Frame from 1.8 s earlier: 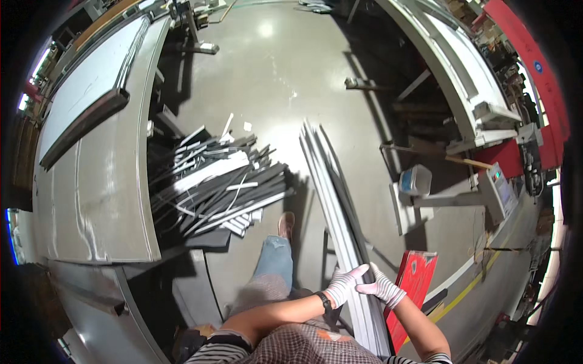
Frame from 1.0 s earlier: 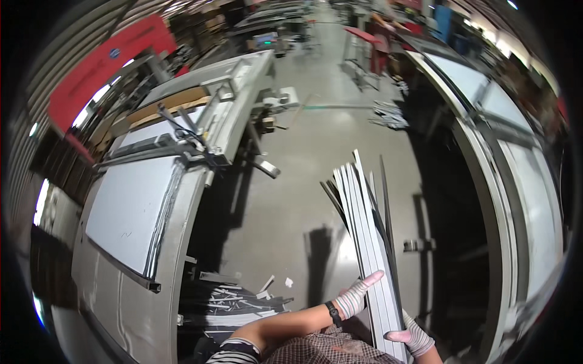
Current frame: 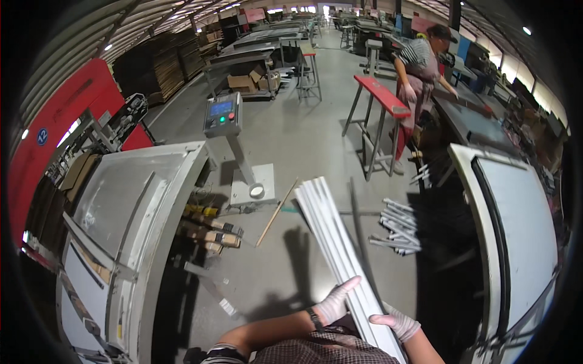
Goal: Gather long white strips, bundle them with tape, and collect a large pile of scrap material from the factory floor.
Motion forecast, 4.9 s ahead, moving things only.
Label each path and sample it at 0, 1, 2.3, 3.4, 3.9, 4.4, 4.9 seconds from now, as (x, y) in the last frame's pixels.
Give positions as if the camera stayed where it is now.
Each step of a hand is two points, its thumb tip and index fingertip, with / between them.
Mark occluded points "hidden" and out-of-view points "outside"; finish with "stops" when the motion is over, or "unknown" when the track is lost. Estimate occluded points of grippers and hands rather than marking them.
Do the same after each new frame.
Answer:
bundle of white and black strips: (346, 268) (303, 81) (193, 71) (147, 82) (141, 81) (123, 88) (111, 101)
left hand: (359, 281)/(369, 291) (299, 74)/(306, 77) (194, 65)/(196, 67) (145, 79)/(149, 79) (139, 80)/(141, 80) (122, 85)/(123, 87) (109, 98)/(109, 100)
right hand: (373, 319)/(366, 303) (312, 72)/(315, 80) (203, 61)/(203, 68) (152, 75)/(152, 77) (143, 77)/(144, 79) (129, 83)/(127, 85) (115, 94)/(113, 99)

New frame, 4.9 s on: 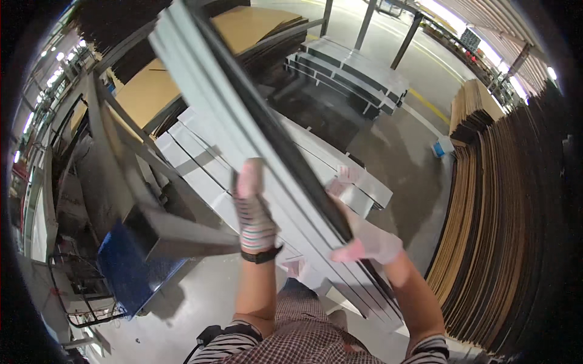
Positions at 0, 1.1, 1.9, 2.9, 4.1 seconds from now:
bundle of white and black strips: (278, 177) (289, 216) hidden hidden hidden
left hand: (247, 165)/(259, 153) (360, 284)/(374, 257) unknown
right hand: (334, 263)/(320, 195) (307, 313)/(324, 306) outside outside unknown

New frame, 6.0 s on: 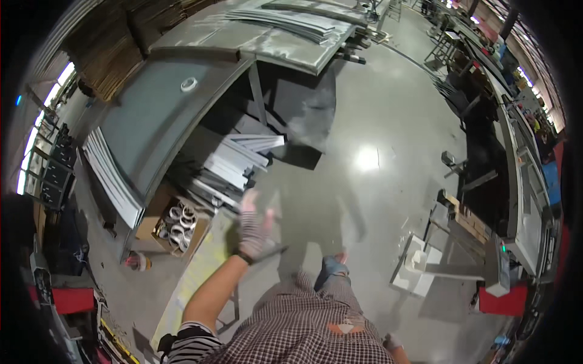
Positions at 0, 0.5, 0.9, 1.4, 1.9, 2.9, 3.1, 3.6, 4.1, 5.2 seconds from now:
stack of long white strips: (281, 22) (281, 22) (281, 22) (280, 33) (309, 43) (304, 57) (270, 50) (169, 116) (141, 131) (110, 119)
stack of long white strips: (109, 180) (109, 180) (109, 180) (109, 180) (109, 180) (109, 180) (109, 180) (109, 180) (109, 180) (128, 150)
left hand: (269, 213)/(255, 195) (333, 105)/(321, 98) (315, 46)/(306, 49) (304, 24)/(297, 33) (347, 43)/(335, 50) (340, 72)/(307, 64) (316, 83)/(277, 74) (217, 121)/(193, 141) (152, 142)/(141, 158) (121, 143)/(123, 152)
right hand: (388, 329)/(385, 330) (410, 140)/(409, 147) (350, 36)/(349, 44) (318, 22)/(318, 26) (346, 39)/(341, 48) (310, 34)/(295, 40) (275, 29)/(261, 37) (171, 98)/(171, 113) (155, 131)/(159, 140) (122, 140)/(124, 138)

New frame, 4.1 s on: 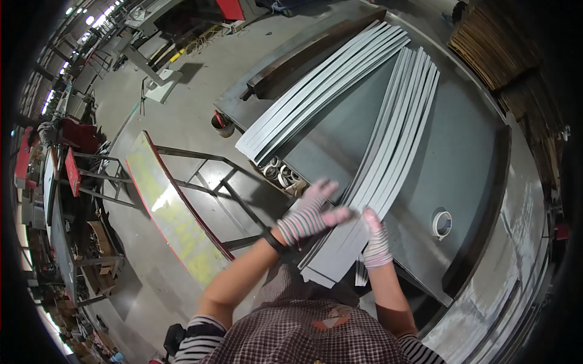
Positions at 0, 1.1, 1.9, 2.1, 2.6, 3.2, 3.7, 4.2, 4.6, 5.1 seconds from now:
stack of long white strips: (387, 164) (398, 134) (422, 145) (411, 150) (392, 158) (392, 158) (392, 158) (392, 158) (413, 156) (394, 182)
stack of long white strips: (319, 89) (361, 133) (419, 139) (411, 143) (396, 155) (396, 155) (396, 155) (396, 155) (417, 153) (396, 179)
yellow-topped bench with red edge: (173, 214) (173, 214) (173, 214) (173, 214) (173, 233) (180, 265) (252, 325) (304, 325) stops
left hand: (343, 215)/(330, 180) (340, 169)/(339, 151) (392, 194)/(375, 173) (387, 192)/(370, 171) (190, 222)/(178, 210) (150, 217)/(157, 214) (236, 287)/(240, 283) (309, 217)/(312, 200) (394, 179)/(383, 187) (364, 217)/(372, 224)
right hand: (365, 216)/(357, 209) (341, 178)/(356, 165) (397, 191)/(401, 189) (404, 195)/(398, 188) (249, 274)/(243, 276) (286, 342)/(280, 325) outside (351, 319)/(350, 315) (414, 211)/(398, 199) (374, 245)/(380, 229)

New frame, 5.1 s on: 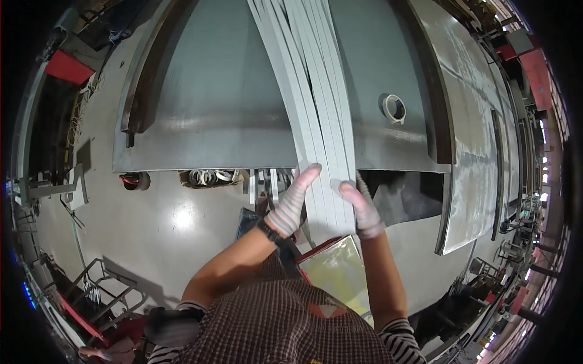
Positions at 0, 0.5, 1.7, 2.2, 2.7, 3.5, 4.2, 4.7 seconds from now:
stack of long white strips: (317, 109) (314, 149) (313, 163) (308, 167) (319, 171) (325, 161) (332, 173) (329, 166)
stack of long white strips: (317, 105) (289, 148) (288, 166) (282, 169) (292, 173) (304, 163) (306, 174) (305, 167)
left hand: (314, 168)/(327, 163) (274, 212)/(295, 206) (284, 237)/(287, 208) (284, 234)/(276, 216) (311, 240)/(291, 212) (320, 192)/(306, 175) (323, 239)/(300, 215) (301, 232)/(297, 223)
right hand: (347, 187)/(339, 163) (299, 251)/(337, 217) (323, 236)/(331, 204) (321, 238)/(327, 209) (331, 239)/(332, 204) (335, 205)/(340, 176) (336, 224)/(339, 192) (330, 224)/(330, 201)

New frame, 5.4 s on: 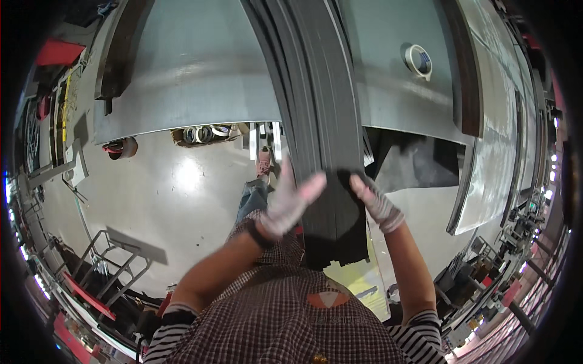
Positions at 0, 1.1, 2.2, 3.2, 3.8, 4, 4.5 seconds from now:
stack of long white strips: (335, 118) (309, 120) (314, 121) (296, 105) (277, 128) (264, 191) (217, 331)
stack of long white strips: (305, 118) (275, 125) (288, 129) (272, 113) (257, 134) (254, 193) (213, 330)
left hand: (319, 182)/(303, 155) (315, 203)/(293, 174) (314, 189)/(296, 170) (280, 124)/(313, 125) (246, 157)/(295, 147) (254, 228)/(295, 208) (249, 361)/(240, 318)
right hand: (351, 186)/(345, 166) (352, 178)/(344, 165) (349, 179)/(336, 170) (269, 168)/(326, 106) (267, 195)/(310, 136) (272, 272)/(310, 193) outside/(254, 325)

